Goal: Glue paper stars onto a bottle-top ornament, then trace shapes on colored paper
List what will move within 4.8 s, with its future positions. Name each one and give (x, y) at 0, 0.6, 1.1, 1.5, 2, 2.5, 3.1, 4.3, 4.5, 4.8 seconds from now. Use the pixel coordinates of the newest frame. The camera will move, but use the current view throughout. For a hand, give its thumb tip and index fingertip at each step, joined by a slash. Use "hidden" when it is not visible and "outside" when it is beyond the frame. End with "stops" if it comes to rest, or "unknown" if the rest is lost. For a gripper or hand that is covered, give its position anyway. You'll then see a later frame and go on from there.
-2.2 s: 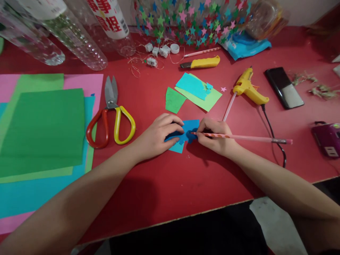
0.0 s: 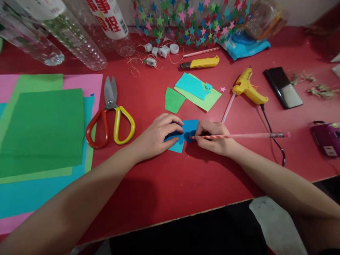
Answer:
pink striped pencil: (241, 136) (212, 147) (210, 142) (214, 116) (205, 151) (212, 151) (209, 148) (201, 151) (198, 156) (193, 170)
blue paper with notched edge: (183, 130) (182, 131) (183, 124) (196, 97) (196, 101) stops
small turquoise paper square: (176, 146) (176, 146) (176, 146) (176, 146) (179, 140) (173, 137) (122, 79) (112, 85) stops
dark green paper sheet: (45, 131) (45, 131) (45, 131) (45, 131) (45, 131) (45, 131) (45, 131) (40, 131) (35, 127) (36, 137)
left hand: (181, 137)/(183, 135) (181, 142)/(186, 122) (180, 137)/(179, 105) (175, 130)/(179, 125) (179, 139)/(180, 124) (161, 122)/(168, 114) (121, 83)/(124, 79) (54, 166)/(61, 167) (25, 170)/(28, 152) (75, 177)/(74, 158)
right hand: (198, 137)/(200, 141) (191, 136)/(190, 123) (198, 132)/(199, 119) (204, 109)/(212, 96) (189, 138)/(188, 130) (196, 132)/(192, 131) (197, 128)/(193, 129) (191, 133)/(184, 132) (188, 138)/(180, 139) (181, 152)/(174, 152)

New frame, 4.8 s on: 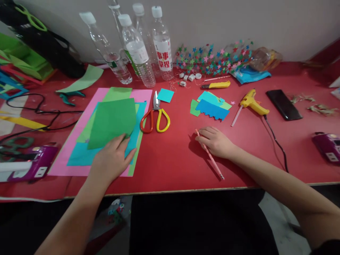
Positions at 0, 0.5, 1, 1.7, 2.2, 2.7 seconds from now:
pink striped pencil: (209, 154) (208, 156) (182, 153) (181, 135) (175, 146) (151, 152)
scissors with red and yellow handles: (156, 112) (156, 112) (156, 112) (163, 109) stops
left hand: (132, 148)/(130, 138) (130, 155)/(128, 138) (131, 153)/(125, 142) (131, 156)/(119, 137) (133, 155)/(133, 146) (133, 159)/(124, 142)
right hand: (201, 140)/(195, 141) (200, 142)/(195, 143) (174, 139)/(171, 138) (178, 123)/(174, 123) (170, 133)/(166, 133) (146, 141)/(148, 139)

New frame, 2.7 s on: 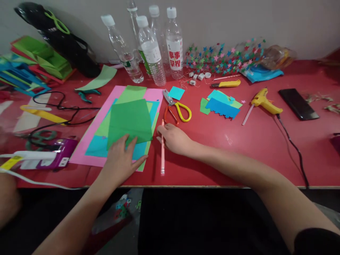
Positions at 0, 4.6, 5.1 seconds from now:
pink striped pencil: (163, 147) (228, 129) (227, 131)
large pink paper sheet: (87, 140) (210, 147) (209, 148)
right hand: (159, 137)/(159, 135) (226, 128)/(231, 123) (226, 128)/(231, 123)

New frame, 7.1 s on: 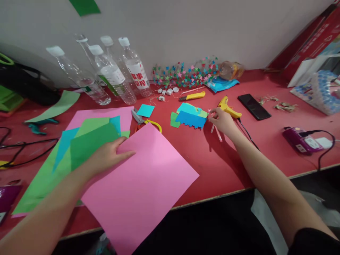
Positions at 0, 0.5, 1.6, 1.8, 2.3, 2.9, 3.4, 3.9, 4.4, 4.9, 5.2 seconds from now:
pink striped pencil: (217, 129) (202, 125) stops
scissors with red and yellow handles: (143, 122) (147, 123) (183, 119) (211, 100) (237, 87) (190, 126) (187, 129) (186, 130) (182, 134) (172, 136) (169, 133)
large pink paper sheet: (139, 183) (127, 179) (149, 158) (162, 126) (166, 91) (72, 62) (87, 74) (99, 86) (112, 106) (109, 118) (113, 123)
left hand: (135, 150)/(128, 139) (119, 141)/(118, 138) (137, 125)/(132, 125) (131, 115)/(121, 98) (178, 124)/(178, 138) (153, 102)/(163, 115) (161, 106)/(172, 122) (168, 114)/(176, 133) (172, 132)/(178, 152) (168, 141)/(174, 161) (170, 145)/(175, 164)
right hand: (211, 118)/(210, 113) (155, 133)/(154, 131) (177, 136)/(187, 134) (194, 121)/(203, 115) (211, 105)/(219, 106) (184, 136)/(194, 140) (181, 136)/(192, 143) (181, 135)/(190, 143) (173, 142)/(181, 151) (163, 143)/(172, 150) (159, 141)/(171, 148)

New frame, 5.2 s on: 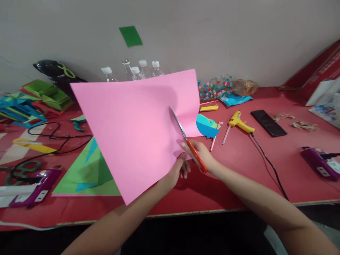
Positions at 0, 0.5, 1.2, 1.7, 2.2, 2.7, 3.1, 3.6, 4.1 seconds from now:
scissors with red and yellow handles: (187, 140) (185, 139) (188, 139) (191, 134) (198, 131) (202, 135) (202, 133) (195, 138) hidden
large pink paper sheet: (142, 127) (144, 132) (148, 131) (161, 128) (162, 124) (168, 135) (173, 136) (168, 155) (143, 155)
left hand: (186, 151)/(188, 169) (186, 155)/(189, 174) (185, 157)/(186, 182) (183, 158)/(177, 181) (131, 129)/(146, 137) (154, 129)/(155, 125) (158, 133)/(157, 132) (155, 151)/(154, 148) (137, 152)/(138, 147)
right hand: (178, 146)/(186, 154) (177, 142)/(184, 152) (179, 141)/(185, 151) (186, 134)/(191, 148) (193, 136)/(196, 147) (205, 136)/(201, 152) (195, 133)/(202, 146) (190, 137)/(189, 146) unknown

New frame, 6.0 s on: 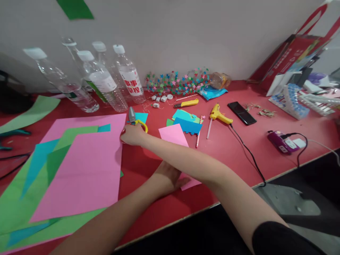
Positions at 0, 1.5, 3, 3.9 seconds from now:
pink striped pencil: (199, 133) (206, 117) (215, 121) (203, 141)
pink paper strip: (178, 147) (180, 159) (192, 144) (200, 141)
left hand: (188, 178)/(188, 161) (170, 144)/(163, 128) (172, 147)/(169, 143) (178, 162)/(183, 154)
right hand: (129, 141)/(127, 144) (202, 127)/(197, 122) (207, 116)/(206, 117) (183, 142)/(183, 142)

